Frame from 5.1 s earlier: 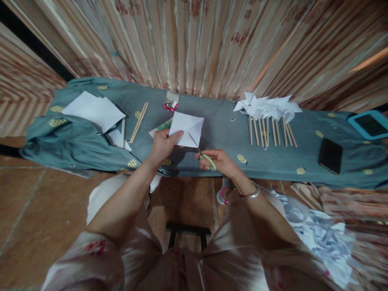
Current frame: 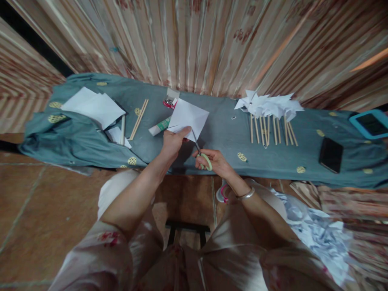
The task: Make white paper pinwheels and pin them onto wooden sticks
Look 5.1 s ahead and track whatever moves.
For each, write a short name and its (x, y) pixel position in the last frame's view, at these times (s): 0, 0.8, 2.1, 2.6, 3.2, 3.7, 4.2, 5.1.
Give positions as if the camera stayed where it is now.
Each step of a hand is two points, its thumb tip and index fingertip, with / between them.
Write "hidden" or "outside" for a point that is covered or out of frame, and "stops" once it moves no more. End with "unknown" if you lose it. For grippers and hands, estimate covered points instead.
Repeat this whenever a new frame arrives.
creased white paper square: (189, 120) (187, 120) (189, 121) (190, 122) (191, 124) (191, 124) (187, 122) (193, 126)
scissors with pale green handles: (201, 152) (201, 152) (200, 151) (201, 151) (202, 151) (202, 150) (201, 152) (229, 133)
left hand: (192, 127)/(187, 128) (192, 127)/(186, 126) (192, 131)/(188, 130) (193, 132)/(189, 132) (194, 133)/(190, 131) (194, 133)/(190, 132) (192, 130)/(187, 129) (197, 134)/(193, 133)
right hand: (195, 159)/(194, 159) (194, 162)/(194, 158) (194, 159)/(194, 157) (194, 159)/(195, 157) (194, 159)/(196, 156) (194, 159)/(196, 157) (193, 161)/(195, 158) (226, 125)/(219, 131)

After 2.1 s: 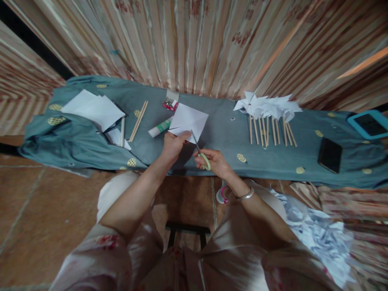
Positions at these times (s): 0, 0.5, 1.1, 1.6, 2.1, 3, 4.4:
creased white paper square: (189, 123) (190, 124) (191, 126) (191, 126) (187, 124) (193, 127) (209, 135)
scissors with pale green handles: (200, 152) (201, 152) (201, 152) (202, 152) (200, 153) (228, 134) (233, 129)
left hand: (191, 132)/(187, 132) (192, 134)/(189, 133) (194, 135)/(190, 133) (194, 135)/(190, 133) (192, 132)/(187, 130) (196, 136)/(193, 134) (193, 142)/(187, 144)
right hand: (193, 161)/(194, 158) (194, 161)/(195, 158) (194, 160)/(195, 158) (194, 160)/(196, 158) (193, 162)/(195, 159) (225, 127)/(218, 133) (222, 127)/(224, 128)

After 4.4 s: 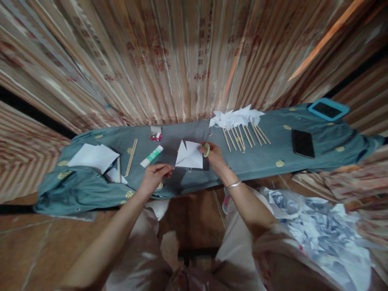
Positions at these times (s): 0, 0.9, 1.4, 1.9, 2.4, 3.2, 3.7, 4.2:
creased white paper square: (190, 155) (182, 155) (172, 152) (163, 148) (168, 149) stops
scissors with pale green handles: (207, 145) (199, 149) (190, 160) (183, 169) stops
left hand: (175, 165)/(172, 168) (178, 154)/(178, 151) (168, 151)/(169, 149) (160, 149)/(163, 144) (163, 149)/(168, 146) stops
right hand: (197, 147)/(201, 146) (190, 151)/(195, 152) (187, 161)/(186, 164) (179, 172)/(180, 176) (176, 174)/(179, 177) stops

